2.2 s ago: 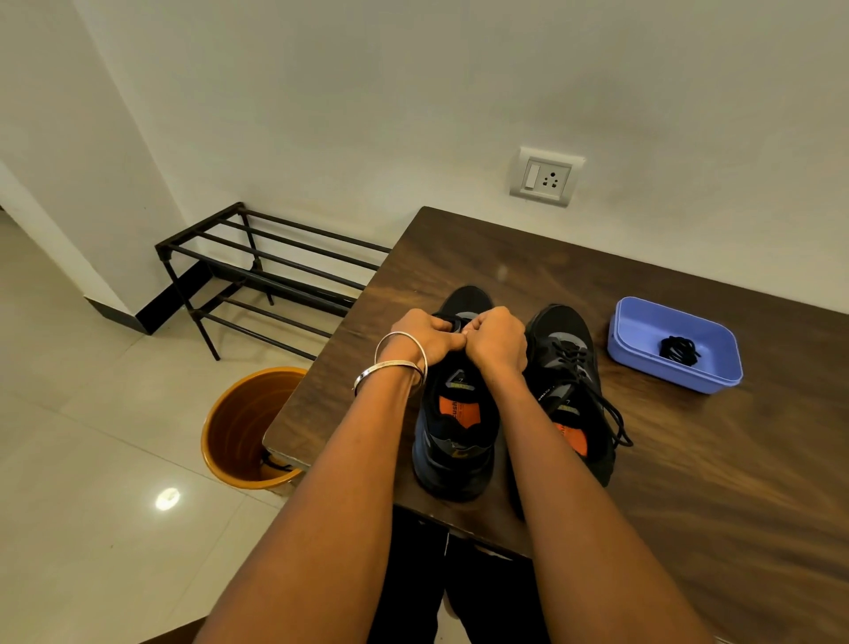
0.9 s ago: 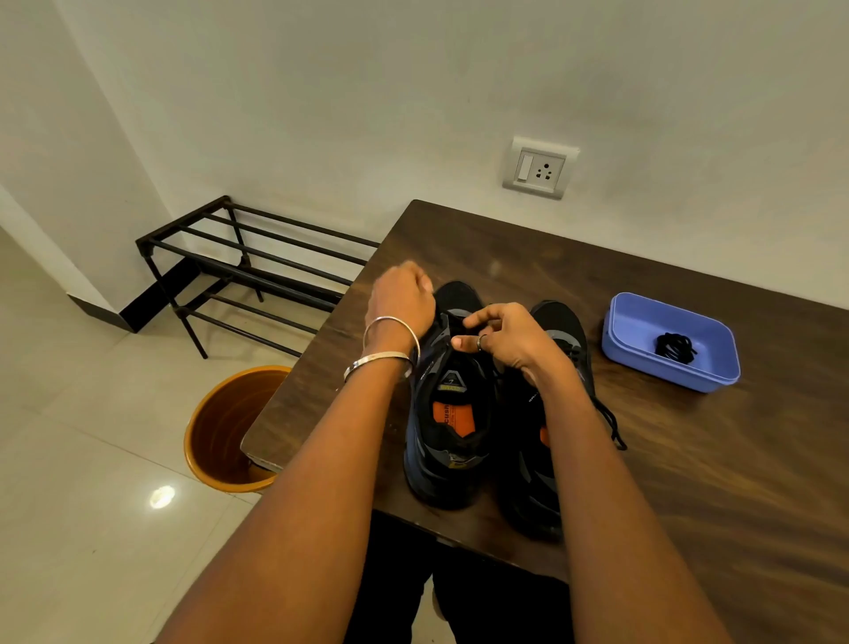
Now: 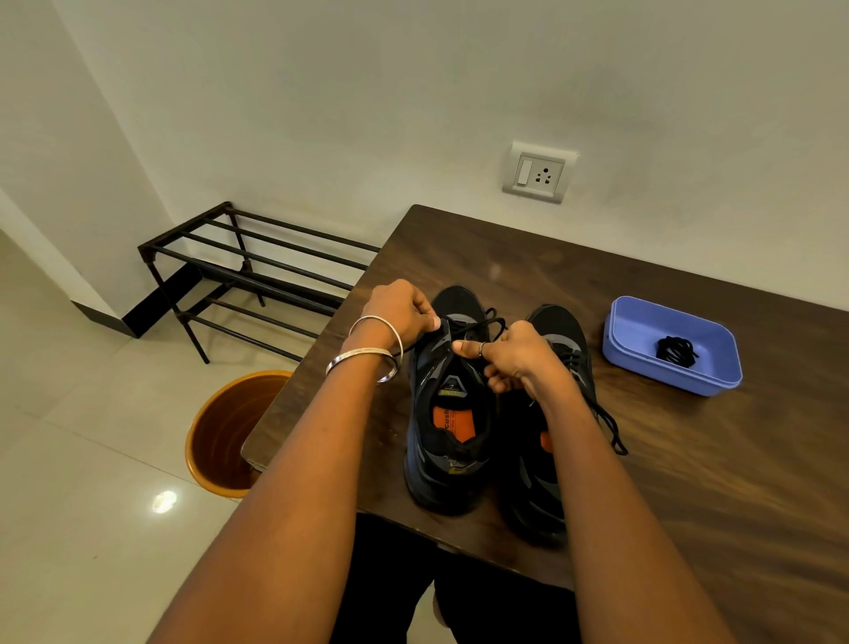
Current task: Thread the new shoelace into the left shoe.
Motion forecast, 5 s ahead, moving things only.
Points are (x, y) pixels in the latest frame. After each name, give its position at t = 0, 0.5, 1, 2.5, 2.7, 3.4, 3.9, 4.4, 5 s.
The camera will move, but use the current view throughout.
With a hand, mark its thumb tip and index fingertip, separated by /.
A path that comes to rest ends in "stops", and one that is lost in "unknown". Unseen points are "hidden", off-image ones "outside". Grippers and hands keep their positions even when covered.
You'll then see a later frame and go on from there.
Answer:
black shoelace: (451, 325) (423, 249) (437, 319) (401, 338) (406, 336) (405, 257) (485, 285) (371, 324) (362, 359)
left hand: (436, 323)/(431, 326) (388, 178)/(392, 185) (439, 332)/(433, 309) (395, 364)/(377, 348) (401, 339)/(381, 325) (316, 232)/(321, 231) (476, 291)/(485, 266) (461, 316)/(459, 320) (461, 334)/(461, 337)
right hand: (451, 345)/(481, 357) (451, 345)/(482, 358) (450, 345)/(481, 359) (480, 327)/(452, 321) (479, 321)/(462, 319) (532, 295)/(520, 293) (492, 284)/(487, 282) (465, 329)/(480, 325) (477, 382)/(487, 376)

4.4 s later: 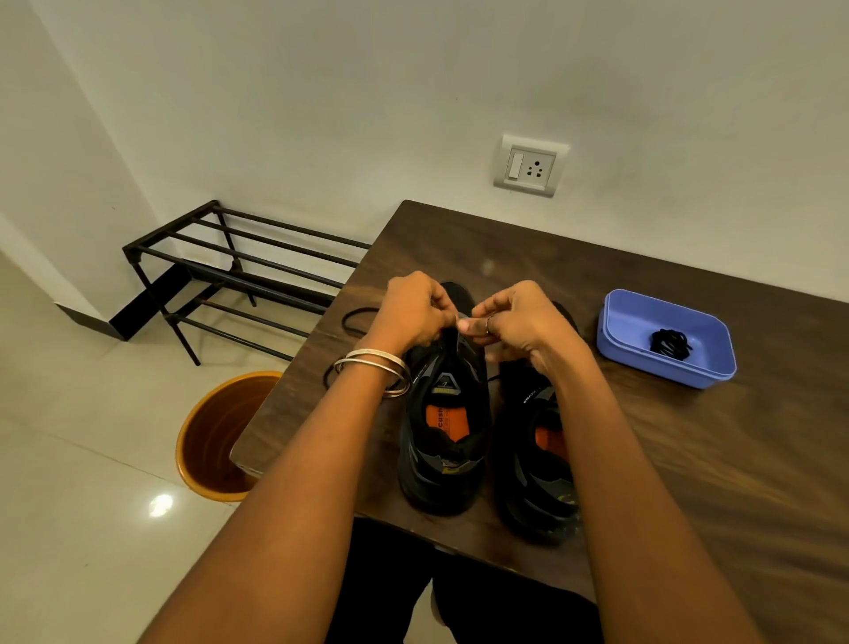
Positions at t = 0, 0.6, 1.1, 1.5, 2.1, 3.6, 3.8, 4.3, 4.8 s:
black shoelace: (361, 323) (353, 359) (355, 367) (353, 365) (354, 367) (507, 262) (540, 274) (486, 316) (543, 306)
left hand: (454, 313)/(452, 317) (454, 331)/(454, 334) (448, 324)/(439, 326) (454, 324)/(446, 329) (455, 326)/(448, 332) (454, 339)/(447, 312) (456, 342)/(452, 308) (464, 348)/(447, 291) (453, 347)/(426, 286)
right hand: (457, 326)/(472, 321) (471, 379)/(480, 373) (468, 377)/(472, 380) (488, 341)/(481, 353) (480, 328)/(475, 336) (561, 210)/(543, 206) (605, 170)/(607, 147) (489, 304)/(487, 309) (535, 215)/(537, 223)

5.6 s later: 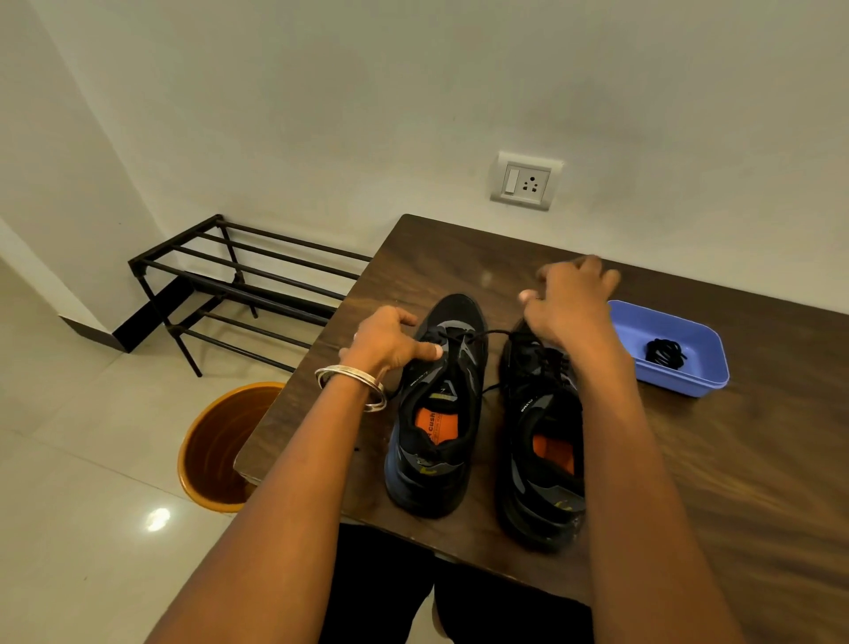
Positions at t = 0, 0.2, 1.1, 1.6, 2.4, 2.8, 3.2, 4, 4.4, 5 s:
black shoelace: (504, 333) (501, 320) (444, 341) (443, 342) (445, 349) (441, 349) (445, 349) (440, 350) (421, 289) (435, 340)
left hand: (443, 354)/(422, 329) (447, 355)/(432, 340) (440, 348)/(433, 333) (439, 356)/(437, 339) (443, 376)/(434, 342) (443, 387)/(432, 343) (443, 389)/(435, 344) (434, 340)/(430, 349) (389, 239)/(395, 242) (425, 340)/(424, 346)
right hand: (526, 290)/(541, 280) (517, 290)/(496, 286) (450, 340)/(448, 358) (443, 336)/(451, 347) (442, 355)/(451, 355) (451, 359)/(453, 356) (453, 357)/(447, 355) (455, 361)/(449, 358) (450, 384)/(480, 365) (441, 388)/(474, 389)

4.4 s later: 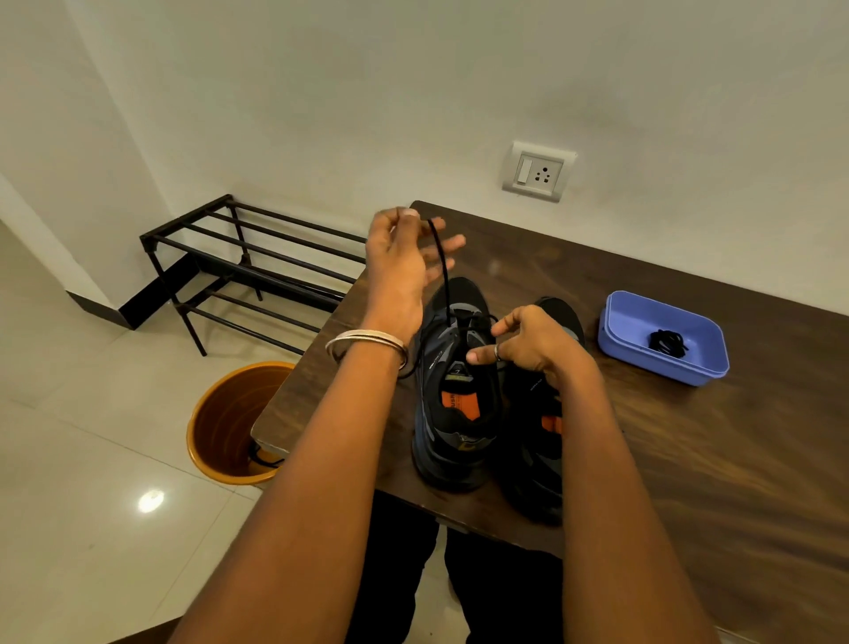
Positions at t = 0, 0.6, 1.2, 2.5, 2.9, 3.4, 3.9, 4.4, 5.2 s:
black shoelace: (442, 266) (450, 318) (444, 294) (416, 350) (414, 347) (434, 293) (462, 269) (441, 263) (469, 315)
left hand: (413, 215)/(420, 218) (440, 318)/(439, 324) (455, 250)/(458, 249) (432, 332)/(422, 332) (426, 322)/(403, 315) (446, 211)/(458, 216) (401, 277)/(392, 258) (401, 248)/(400, 254) (463, 311)/(461, 314)
right hand: (464, 360)/(493, 344) (455, 364)/(486, 367) (453, 366)/(480, 365) (459, 370)/(483, 366) (460, 358)/(492, 354) (440, 292)/(441, 278) (550, 250)/(537, 238) (509, 279)/(501, 282) (468, 328)/(482, 317)

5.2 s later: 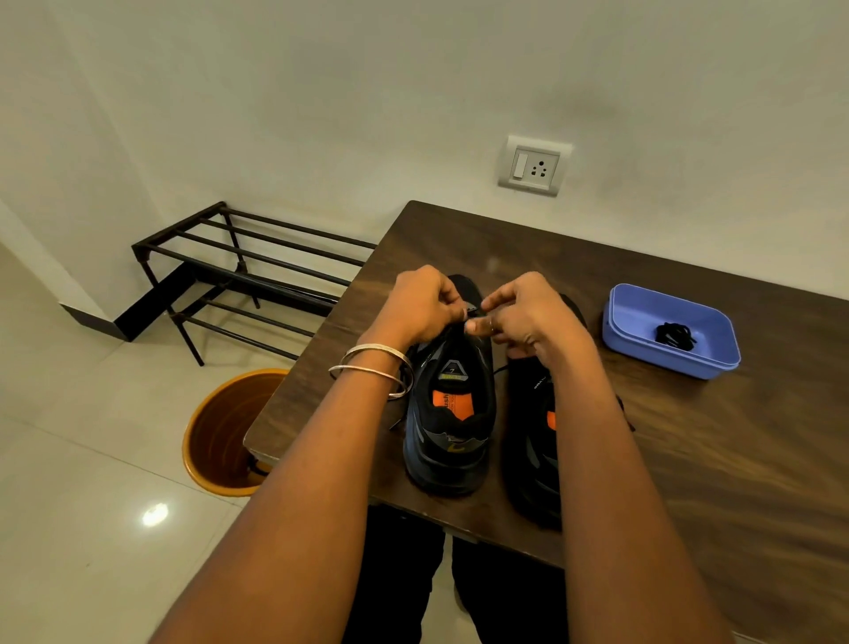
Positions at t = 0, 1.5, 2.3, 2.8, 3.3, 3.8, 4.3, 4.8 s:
black shoelace: (467, 313) (471, 331) (483, 323) (516, 321) (484, 328) (553, 283) (514, 305) (446, 322)
left hand: (461, 309)/(459, 312) (462, 327)/(466, 330) (463, 347)/(453, 307) (467, 352)/(442, 293) (465, 354)/(444, 297) (464, 354)/(444, 298) (473, 364)/(440, 332) (454, 337)/(441, 323)
right hand: (467, 326)/(481, 315) (481, 358)/(470, 344) (493, 315)/(496, 326) (560, 221)/(557, 208) (487, 315)/(499, 325) (651, 172)/(634, 192) (523, 283)/(511, 276) (457, 321)/(451, 321)

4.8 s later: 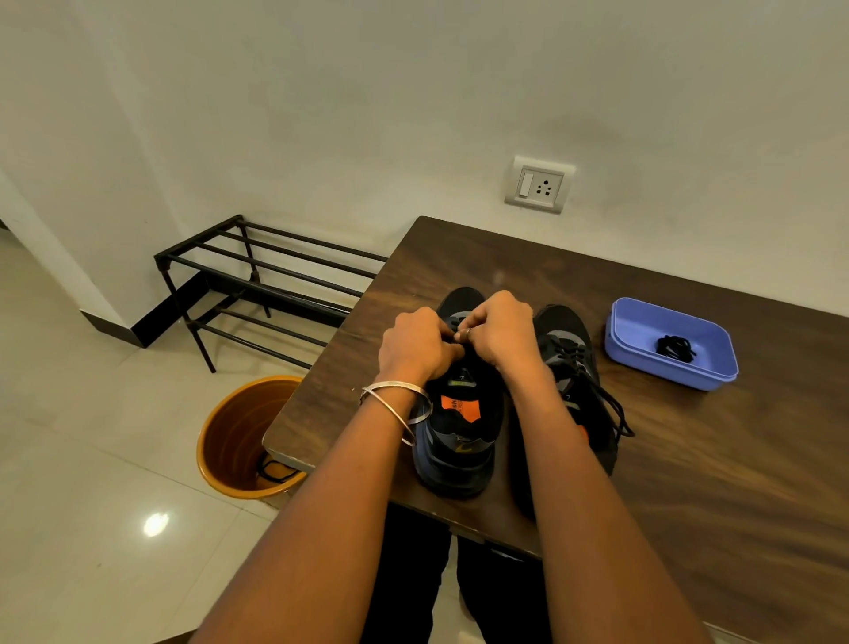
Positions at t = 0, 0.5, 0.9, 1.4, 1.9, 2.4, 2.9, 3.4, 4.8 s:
black shoelace: (456, 331) (460, 337) (463, 336) (460, 334) (458, 331) (459, 333) (446, 324) (440, 290) (432, 358)
left hand: (463, 345)/(451, 332) (456, 336)/(452, 330) (461, 345)/(457, 336) (456, 343)/(458, 332) (452, 327)/(454, 336) (457, 327)/(455, 334) (425, 294)/(432, 312) (421, 195)/(428, 186) (450, 351)/(439, 354)
right hand: (467, 330)/(461, 330) (467, 344)/(465, 346) (474, 343)/(458, 347) (470, 347)/(456, 353) (470, 345)/(460, 342) (474, 348)/(463, 351) (462, 360)/(473, 348) (465, 358)/(493, 316) (460, 368)/(496, 346)

